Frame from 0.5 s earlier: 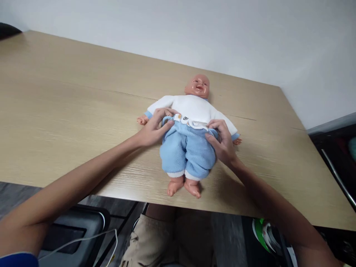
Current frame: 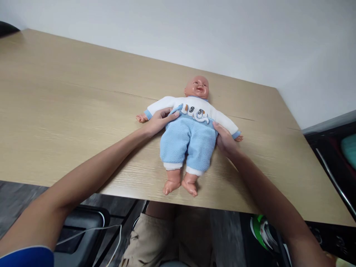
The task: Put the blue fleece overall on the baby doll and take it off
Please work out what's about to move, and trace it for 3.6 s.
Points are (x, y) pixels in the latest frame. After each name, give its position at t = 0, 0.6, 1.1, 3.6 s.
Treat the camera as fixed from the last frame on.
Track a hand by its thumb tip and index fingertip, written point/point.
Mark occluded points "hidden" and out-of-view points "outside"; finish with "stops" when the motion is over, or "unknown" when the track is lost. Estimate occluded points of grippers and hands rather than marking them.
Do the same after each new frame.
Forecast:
right hand: (212, 121)/(207, 124) (210, 128)/(209, 128) stops

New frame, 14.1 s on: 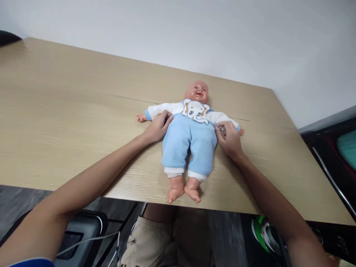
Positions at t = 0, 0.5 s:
left hand: (174, 117)/(170, 121) (211, 122)/(212, 113)
right hand: (218, 129)/(217, 130) (222, 129)/(227, 121)

